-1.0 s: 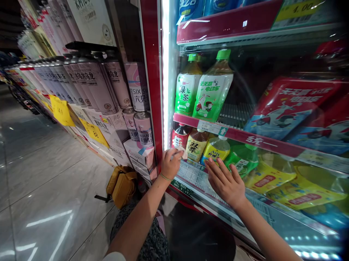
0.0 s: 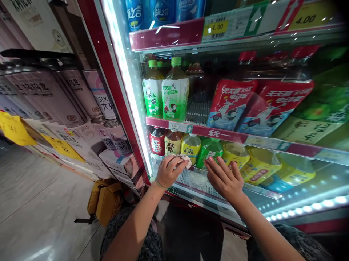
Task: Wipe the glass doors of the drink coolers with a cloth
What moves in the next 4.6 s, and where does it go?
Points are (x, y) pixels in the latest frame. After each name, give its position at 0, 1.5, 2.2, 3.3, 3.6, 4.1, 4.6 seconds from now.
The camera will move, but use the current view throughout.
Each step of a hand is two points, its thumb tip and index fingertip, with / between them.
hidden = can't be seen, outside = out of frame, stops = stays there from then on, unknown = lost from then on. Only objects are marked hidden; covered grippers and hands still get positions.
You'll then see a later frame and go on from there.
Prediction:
small crumpled white cloth: (185, 161) (226, 170) (253, 177) (304, 195) (318, 207) (308, 205) (338, 213)
left hand: (172, 157)/(178, 155) (222, 173)/(233, 172) (242, 175)/(258, 177) (288, 190)/(310, 192) (300, 199)/(323, 202) (298, 203)/(319, 207) (328, 213)/outside
right hand: (209, 170)/(203, 162) (265, 183)/(275, 177) (285, 190)/(296, 183) (322, 201)/outside (332, 205)/outside outside outside

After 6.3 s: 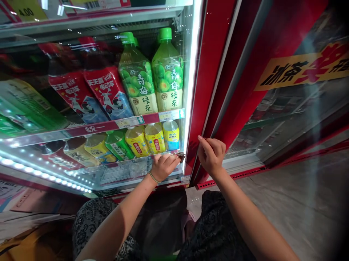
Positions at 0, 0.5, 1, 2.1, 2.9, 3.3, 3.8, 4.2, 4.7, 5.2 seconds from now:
small crumpled white cloth: (179, 157) (164, 162) (156, 166) (174, 162) (177, 160) (171, 164) (172, 160) (179, 160) (149, 165) (146, 165)
left hand: (178, 156)/(181, 156) (159, 164)/(164, 161) (155, 167)/(153, 165) (146, 169)/(149, 164) (149, 171)/(150, 162) (149, 172)/(149, 162) (147, 171)/(150, 162) (147, 170)/(147, 161) (136, 169)/(135, 161) (120, 169)/(115, 160)
right hand: (203, 144)/(201, 137) (183, 158)/(177, 152) (162, 173)/(156, 164) (171, 165)/(169, 160) (171, 163)/(171, 158) (170, 163)/(172, 156) (171, 163)/(172, 157) (171, 162)/(174, 156) (153, 166)/(152, 160) (145, 164)/(145, 158)

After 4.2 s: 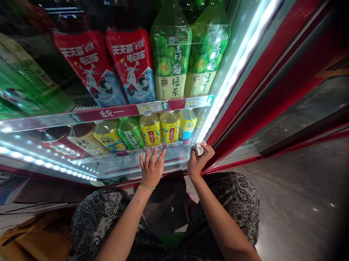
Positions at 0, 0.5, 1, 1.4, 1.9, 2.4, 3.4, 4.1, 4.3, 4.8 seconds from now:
small crumpled white cloth: (198, 149) (167, 155) (166, 155) (146, 160) (129, 158) (123, 164) (96, 167) (85, 171) (83, 163) (66, 174)
left hand: (161, 160)/(165, 151) (152, 159)/(153, 151) (137, 158)/(133, 150) (128, 160)/(125, 152) (114, 162)/(114, 156) (100, 162)/(101, 157) (74, 170)/(75, 166) (55, 178)/(58, 171) (50, 180)/(51, 170) (39, 185)/(42, 173)
right hand: (188, 152)/(194, 146) (170, 155)/(171, 150) (163, 154)/(165, 148) (150, 160)/(143, 155) (135, 163)/(128, 158) (127, 165)/(118, 160) (104, 168)/(91, 165) (91, 172)/(80, 169) (86, 171)/(77, 168) (72, 179)/(59, 174)

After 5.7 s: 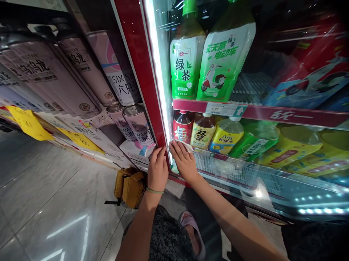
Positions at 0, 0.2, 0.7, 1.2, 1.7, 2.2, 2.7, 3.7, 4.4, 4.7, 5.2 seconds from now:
small crumpled white cloth: (186, 147) (181, 158) (186, 153) (188, 151) (198, 156) (212, 165) (237, 170) (244, 176) (264, 180) (273, 180) (284, 185)
left hand: (163, 158)/(166, 147) (159, 157)/(162, 147) (161, 157)/(164, 148) (163, 159)/(167, 150) (174, 161)/(179, 152) (191, 165)/(197, 156) (200, 167)/(208, 158) (212, 167)/(220, 161) (229, 170)/(239, 164) (250, 177)/(262, 173) (269, 178)/(280, 173)
right hand: (177, 159)/(170, 149) (178, 163)/(166, 154) (179, 161)/(170, 151) (181, 162)/(174, 151) (193, 165)/(186, 156) (216, 167)/(209, 164) (238, 173)/(227, 168) (254, 176)/(243, 169) (269, 187)/(267, 176) (283, 183)/(273, 179) (280, 192)/(288, 182)

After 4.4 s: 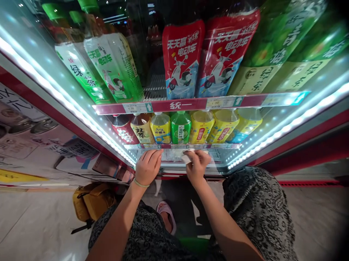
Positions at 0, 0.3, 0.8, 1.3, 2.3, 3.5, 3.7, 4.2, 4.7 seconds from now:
small crumpled white cloth: (187, 156) (193, 154) (200, 155) (212, 154) (228, 155) (250, 158) (239, 163) (241, 157) (226, 156)
left hand: (160, 157)/(164, 150) (173, 158)/(179, 152) (184, 154)/(190, 148) (184, 158)/(192, 155) (199, 163)/(207, 163) (201, 164)/(213, 160) (201, 164)/(213, 160) (197, 165)/(210, 161) (191, 166)/(204, 163)
right hand: (192, 159)/(187, 152) (199, 153)/(192, 153) (199, 160)/(200, 152) (213, 158)/(210, 153) (231, 159)/(234, 151) (232, 163)/(251, 156) (227, 165)/(244, 158) (226, 165)/(241, 156) (215, 166)/(215, 156)

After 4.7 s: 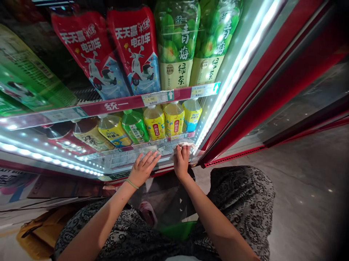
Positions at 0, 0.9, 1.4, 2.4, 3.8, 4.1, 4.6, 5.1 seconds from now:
small crumpled white cloth: (184, 146) (170, 152) (161, 155) (147, 157) (142, 162) (146, 160) (131, 162) (115, 164)
left hand: (152, 163)/(162, 157) (141, 165)/(150, 158) (127, 168)/(135, 160) (113, 174)/(117, 167) (140, 163)/(139, 161) (138, 163)/(138, 160) (126, 164)/(130, 162) (113, 167)/(118, 162)
right hand: (177, 156)/(175, 147) (166, 160)/(157, 155) (157, 162)/(146, 159) (147, 166)/(139, 165) (181, 156)/(173, 151) (177, 157)/(172, 150) stops

